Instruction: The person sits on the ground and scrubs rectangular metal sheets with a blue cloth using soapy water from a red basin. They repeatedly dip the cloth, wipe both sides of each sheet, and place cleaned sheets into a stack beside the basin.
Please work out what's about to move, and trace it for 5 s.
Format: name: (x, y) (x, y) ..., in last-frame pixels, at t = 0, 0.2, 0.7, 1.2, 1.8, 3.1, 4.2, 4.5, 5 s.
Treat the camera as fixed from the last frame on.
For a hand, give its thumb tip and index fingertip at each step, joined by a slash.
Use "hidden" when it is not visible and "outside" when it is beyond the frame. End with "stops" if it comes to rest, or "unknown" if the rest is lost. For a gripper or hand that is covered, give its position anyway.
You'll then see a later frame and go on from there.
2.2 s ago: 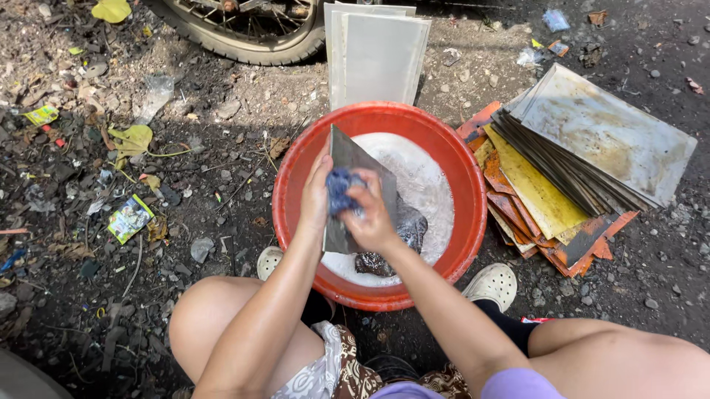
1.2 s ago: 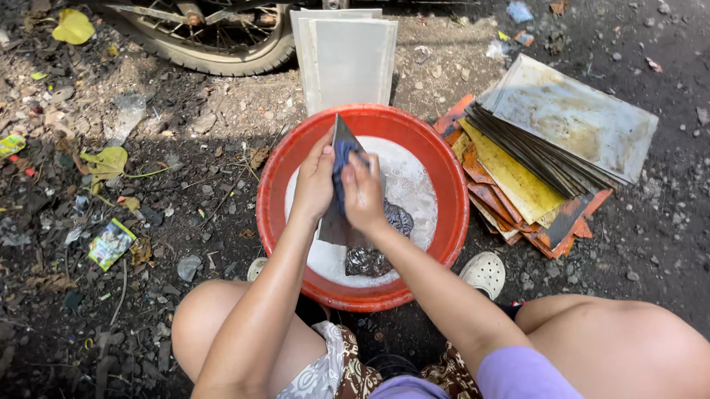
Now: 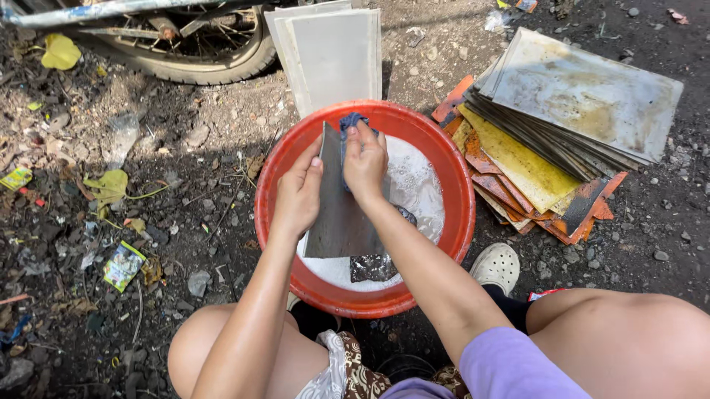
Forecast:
gray rectangular metal sheet: (336, 202) (332, 204) (331, 200) (340, 191) (341, 190) (367, 217) (352, 153) (326, 200) (324, 217)
blue cloth: (353, 130) (342, 135) (364, 179) (318, 182) (317, 212) (346, 159) (438, 162) (420, 178) (413, 213)
left hand: (317, 162)/(318, 140) (320, 159)/(322, 138) (306, 158)/(306, 137) (298, 158)/(301, 137) (300, 160)/(305, 140) (339, 173)/(343, 173) (304, 199)/(299, 188) (281, 202)/(280, 198) (285, 211)/(286, 205)
right hand: (347, 130)/(352, 121) (341, 147)/(345, 135) (368, 176)/(372, 169) (320, 204)/(321, 195) (316, 208)/(317, 197) (358, 186)/(337, 152) (442, 134)/(452, 125) (413, 179)/(416, 163) (414, 220)/(406, 204)

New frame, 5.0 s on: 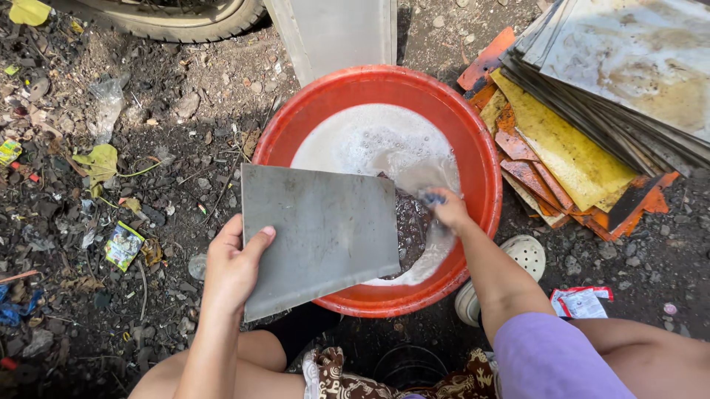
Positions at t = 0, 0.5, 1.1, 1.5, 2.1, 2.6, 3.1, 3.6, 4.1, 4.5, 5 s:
gray rectangular metal sheet: (319, 235) (327, 254) (319, 247) (314, 240) (320, 246) (323, 251) (318, 245) (326, 250) (330, 256) (320, 254) (326, 249)
blue cloth: (433, 199) (273, 224) (373, 179) (400, 213) (395, 188) (387, 182) (332, 177) (323, 203) (393, 184) (403, 218) (390, 263)
left hand: (271, 231)/(273, 221) (280, 248)/(260, 201) (276, 249)/(252, 210) (278, 244)/(253, 203) (282, 251)/(253, 206) (288, 255)/(256, 213) (284, 248)/(252, 207) (295, 251)/(261, 207) (291, 258)/(261, 214) (286, 257)/(264, 214) (291, 226)/(285, 203)
right hand: (433, 209)/(425, 188) (285, 234)/(270, 203) (379, 182)/(378, 174) (389, 234)/(390, 227) (395, 188)/(397, 185) (390, 177)/(390, 177) (336, 190)/(335, 176) (326, 198)/(320, 182) (396, 176)/(394, 167) (392, 246)/(393, 232) (407, 235)/(402, 222)

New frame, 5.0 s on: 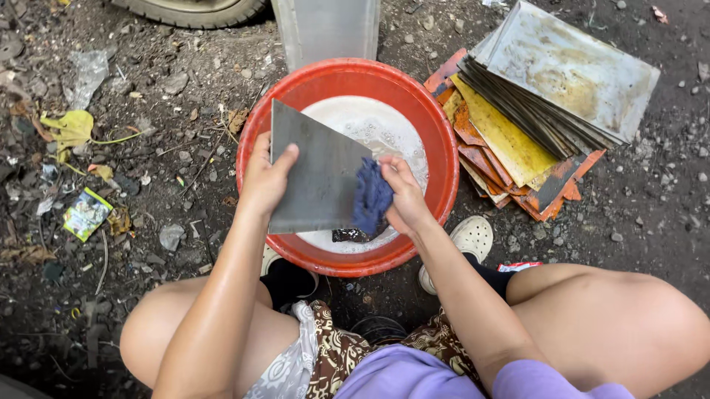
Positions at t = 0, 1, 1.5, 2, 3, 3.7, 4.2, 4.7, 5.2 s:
gray rectangular metal sheet: (319, 177) (312, 171) (314, 177) (321, 172) (318, 171) (315, 170) (332, 168) (340, 183) (361, 166)
blue cloth: (372, 195) (316, 174) (316, 179) (298, 138) (337, 123) (362, 173) (317, 99) (329, 118) (366, 109)
left hand: (294, 148)/(286, 133) (282, 161)/(275, 137) (282, 165)/(270, 137) (288, 179)/(280, 137) (291, 173)/(275, 133) (286, 177)/(270, 140) (322, 184)/(315, 123) (318, 165)/(327, 114) (347, 204)/(355, 142)
right hand: (386, 168)/(381, 160) (323, 190)/(330, 165) (303, 201)/(316, 170) (301, 164)/(309, 142) (334, 131)/(344, 122) (362, 184)/(368, 174) (333, 115)/(335, 89) (327, 136)/(335, 91) (358, 77)/(363, 74)

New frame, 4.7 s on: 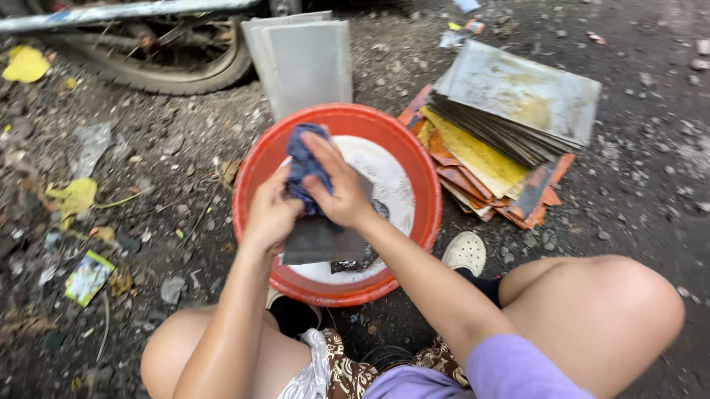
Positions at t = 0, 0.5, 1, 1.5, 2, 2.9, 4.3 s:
gray rectangular metal sheet: (324, 222) (340, 203) (334, 210) (332, 205) (338, 205) (322, 201) (325, 211)
blue cloth: (306, 164) (340, 154) (319, 163) (326, 152) (329, 141) (334, 107) (282, 163)
left hand: (302, 207)/(306, 161) (331, 240)/(334, 183) (322, 221)/(315, 191) (313, 220)/(315, 182) (328, 211)/(329, 185) (294, 205)/(288, 178) (284, 180)/(290, 168)
right hand: (306, 180)/(309, 141) (329, 128)/(334, 124) (320, 147)/(324, 146) (327, 132)/(332, 136) (336, 106)/(337, 112) (334, 98)/(344, 79) (293, 162)/(300, 158)

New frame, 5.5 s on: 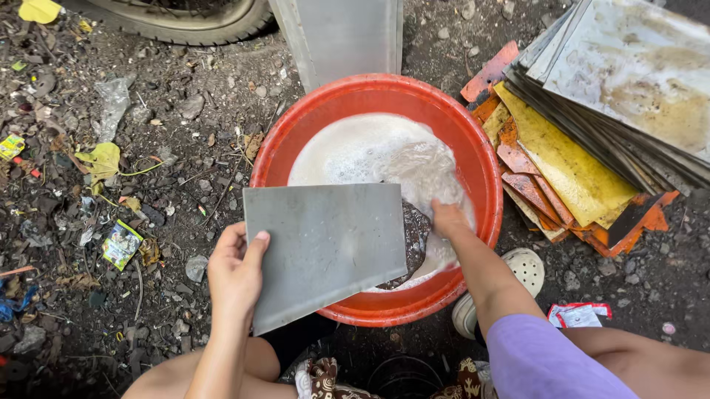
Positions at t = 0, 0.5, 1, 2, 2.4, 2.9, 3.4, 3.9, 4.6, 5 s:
gray rectangular metal sheet: (326, 249) (326, 248) (326, 263) (333, 260) (328, 253) (325, 258) (335, 221) (377, 199) (370, 263) (357, 289)
blue cloth: hidden (403, 173) (295, 190) (398, 186) (284, 186) (409, 209) (447, 212) (504, 115) (439, 115) (363, 172)
left hand: (264, 235)/(262, 226) (251, 215)/(267, 198) (253, 220)/(278, 210) (283, 230)/(282, 206) (270, 221)/(268, 201) (271, 226)/(274, 207) (255, 242)/(244, 225) (301, 248)/(294, 234) (337, 219)/(337, 197) (334, 242)/(339, 215)
right hand: (433, 216)/(435, 202) (404, 164)/(385, 166) (310, 238)/(300, 211) (396, 194)/(399, 184) (292, 223)/(294, 196) (417, 189)/(414, 183) (431, 212)/(431, 198) (472, 145)/(488, 129) (414, 167)/(424, 136) (359, 220)/(351, 214)

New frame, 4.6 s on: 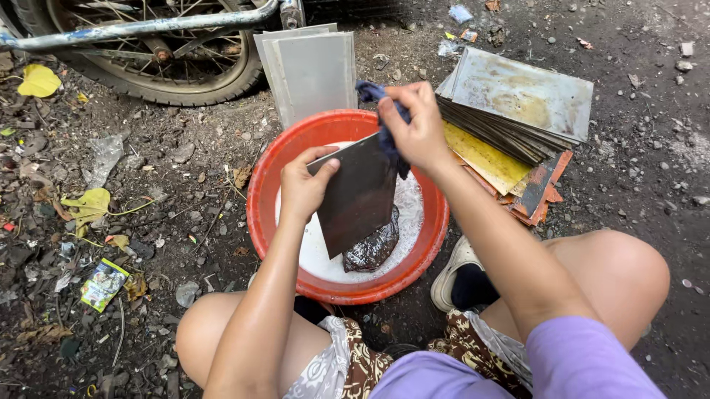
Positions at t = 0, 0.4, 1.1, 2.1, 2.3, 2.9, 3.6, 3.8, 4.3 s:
gray rectangular metal sheet: (359, 191) (352, 214) (348, 213) (306, 223) (310, 222) (308, 228) (299, 131) (313, 104) (303, 77)
blue cloth: (386, 122) (340, 168) (329, 148) (309, 218) (263, 203) (355, 247) (389, 221) stops
left hand: (335, 166)/(333, 154) (334, 184)/(336, 165) (327, 200)/(323, 187) (277, 210)/(264, 197) (277, 209)/(264, 194) (268, 210)/(256, 206) (293, 119)/(298, 115) (307, 90)/(315, 84) (293, 62)/(301, 57)
right hand: (378, 113)/(381, 101) (349, 167)/(346, 152) (352, 119)/(345, 118) (318, 205)/(319, 193) (290, 202)/(285, 184) (368, 257)/(359, 240) (364, 159)/(367, 139) (338, 104)/(338, 86) (350, 92)/(345, 81)

